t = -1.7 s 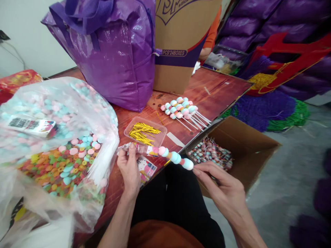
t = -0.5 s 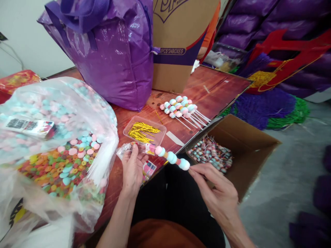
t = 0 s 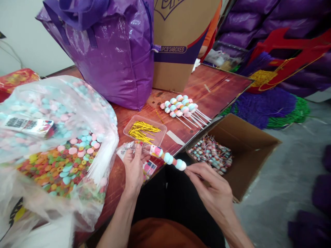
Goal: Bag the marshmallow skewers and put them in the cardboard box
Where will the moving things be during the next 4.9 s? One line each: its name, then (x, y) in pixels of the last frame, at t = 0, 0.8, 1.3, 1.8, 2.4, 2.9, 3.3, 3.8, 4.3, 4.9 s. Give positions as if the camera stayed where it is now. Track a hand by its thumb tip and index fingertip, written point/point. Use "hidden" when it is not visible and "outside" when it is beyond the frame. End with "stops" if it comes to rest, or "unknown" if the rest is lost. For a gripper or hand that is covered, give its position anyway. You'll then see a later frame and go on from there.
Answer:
pastel marshmallow skewer: (169, 158) (160, 159) (154, 153) (151, 150) (144, 149) (121, 152) (121, 145) (123, 139) (146, 143) (148, 147)
clear printed candy wrapper: (141, 148) (149, 150) (150, 150) (149, 149) (144, 149) (121, 152) (121, 145) (123, 140) (146, 143) (148, 147)
gold twist tie: hidden hidden hidden hidden hidden hidden hidden (142, 137) (142, 158) (146, 166)
left hand: (141, 143)/(141, 148) (151, 147)/(149, 145) (152, 148)/(154, 147) (156, 150)/(158, 150) (155, 155)/(159, 155) (130, 163)/(134, 156) (124, 156)/(125, 160) (124, 151)/(126, 156) (144, 159)/(142, 159) (147, 163)/(143, 167)
right hand: (188, 171)/(185, 173) (177, 171)/(171, 174) (166, 168)/(163, 175) (161, 163)/(164, 175) (158, 167)/(159, 177) (133, 163)/(134, 182) (145, 127)/(145, 129) (145, 140)/(144, 142) (147, 159)/(146, 162) (149, 163)/(152, 170)

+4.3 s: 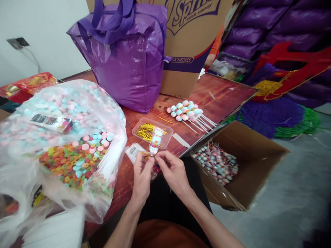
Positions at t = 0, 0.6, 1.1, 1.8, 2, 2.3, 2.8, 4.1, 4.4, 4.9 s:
pastel marshmallow skewer: (156, 143) (158, 145) (165, 144) (159, 150) (176, 162) (168, 153) hidden hidden hidden hidden
clear printed candy wrapper: (156, 143) (158, 145) (165, 144) (159, 150) (176, 162) (168, 153) hidden hidden hidden hidden
gold twist tie: (151, 156) (156, 162) (162, 162) (168, 166) (177, 167) (179, 174) hidden hidden hidden hidden
clear printed candy wrapper: hidden hidden hidden hidden hidden hidden (145, 161) (158, 157) (158, 153) (148, 146)
left hand: (153, 157)/(151, 157) (158, 159)/(153, 163) (162, 158)/(160, 158) (157, 154)/(167, 158) (161, 160)/(171, 176) (179, 169)/(183, 173) (143, 160)/(145, 162) (164, 154)/(160, 157) (154, 149)/(149, 154) (143, 141)/(139, 145)
right hand: (156, 157)/(155, 160) (159, 160)/(162, 167) (164, 158)/(164, 166) (172, 162)/(170, 169) (182, 165)/(179, 172) (182, 174)/(176, 181) (208, 167)/(203, 164) (171, 154)/(172, 164) (173, 149)/(181, 164) (196, 116)/(196, 118)

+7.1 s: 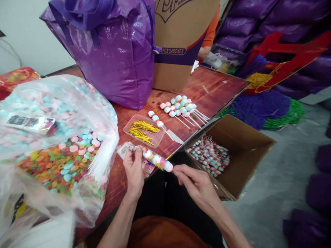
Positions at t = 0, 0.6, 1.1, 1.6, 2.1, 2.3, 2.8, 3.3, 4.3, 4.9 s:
pastel marshmallow skewer: (157, 160) (149, 153) (142, 150) (131, 150) (117, 142) (119, 141) (124, 138) (147, 144) (154, 141) (162, 147)
clear printed candy wrapper: hidden (147, 152) (141, 150) (131, 150) (117, 142) (119, 141) (124, 138) (147, 144) (154, 141) (162, 147)
gold twist tie: hidden hidden hidden hidden hidden hidden (144, 132) (140, 156) (147, 154) (157, 162)
right hand: (176, 171)/(172, 175) (166, 168)/(167, 176) (159, 172)/(160, 183) (144, 163)/(145, 175) (145, 135)/(145, 138) (147, 134)/(145, 136) (148, 133)/(143, 132) (143, 158)/(148, 164) (154, 157)/(156, 163) (159, 161)/(160, 164)

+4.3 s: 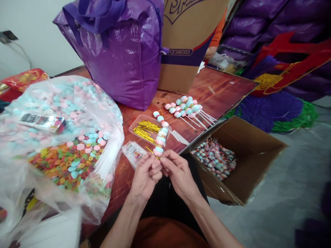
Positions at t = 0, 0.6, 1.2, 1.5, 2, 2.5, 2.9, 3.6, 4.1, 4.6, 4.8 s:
pastel marshmallow skewer: (161, 141) (168, 147) (162, 144) (165, 147) (157, 173) (193, 158) (182, 152) hidden hidden hidden hidden
clear printed candy wrapper: (161, 141) (168, 147) (162, 144) (165, 147) (157, 173) (193, 158) (182, 152) hidden hidden hidden hidden
gold twist tie: (154, 154) (163, 162) (165, 163) (166, 160) (178, 174) (195, 179) (193, 178) hidden hidden hidden hidden
clear printed candy wrapper: hidden hidden hidden hidden hidden hidden hidden (145, 157) (159, 154) stops
left hand: (157, 154)/(153, 159) (165, 161)/(167, 159) (164, 158)/(160, 158) (167, 156)/(169, 157) (158, 160)/(170, 169) (193, 170)/(198, 185) (196, 170)/(191, 175) (148, 155)/(148, 158) (158, 159)/(159, 164) (161, 152)/(157, 158) (156, 150)/(155, 158)
right hand: (160, 157)/(163, 163) (166, 161)/(166, 164) (169, 163)/(160, 160) (170, 161)/(168, 167) (183, 170)/(180, 180) (204, 175)/(200, 182) (197, 184)/(188, 183) (172, 166)/(169, 162) (168, 156)/(171, 166) (175, 153)/(176, 168) (176, 151)/(173, 165)

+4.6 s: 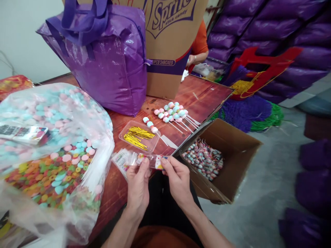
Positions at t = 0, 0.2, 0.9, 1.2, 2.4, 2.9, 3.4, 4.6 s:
pastel marshmallow skewer: (150, 124) (150, 124) (150, 124) (156, 121) (158, 169) (152, 166) (147, 162) (139, 154)
clear printed candy wrapper: (147, 161) (146, 161) (133, 155) (131, 156) hidden (136, 159) (142, 158) (138, 153)
left hand: (149, 158)/(145, 164) (144, 156)/(144, 164) (126, 149)/(127, 153) (127, 149)/(127, 153) unknown
right hand: (161, 159)/(164, 173) (163, 157)/(161, 170) (162, 138)/(162, 140) (170, 130)/(166, 133) (188, 181)/(184, 185) (177, 180)/(175, 185) (165, 180)/(166, 192) (153, 171)/(152, 180)

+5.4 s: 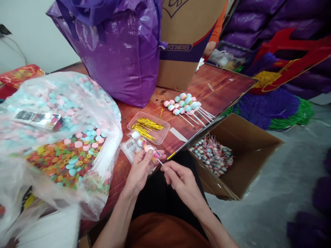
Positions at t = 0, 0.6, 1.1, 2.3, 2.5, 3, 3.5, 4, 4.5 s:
pastel marshmallow skewer: (145, 146) (141, 143) (122, 145) (129, 136) (140, 138) (150, 138) (154, 140) (159, 143) (152, 138)
clear printed candy wrapper: (145, 146) (141, 143) (122, 145) (129, 136) (140, 138) (150, 138) (154, 140) (159, 143) (152, 138)
gold twist tie: hidden hidden hidden (138, 137) (136, 154) (143, 154) (149, 159) (153, 159) (152, 159)
left hand: (154, 149)/(157, 151) (152, 153)/(155, 146) (136, 157)/(141, 151) (129, 148)/(129, 152) (137, 152)/(134, 152) (146, 156)/(147, 158) (149, 153)/(144, 161) (152, 157)/(155, 157) (150, 152)/(149, 158)
right hand: (163, 165)/(164, 177) (156, 163)/(156, 174) (138, 155)/(142, 173) (142, 137)/(142, 138) (142, 155)/(141, 158) (149, 156)/(149, 161) (152, 156)/(154, 161) (154, 158)/(157, 163) (157, 159)/(147, 156)

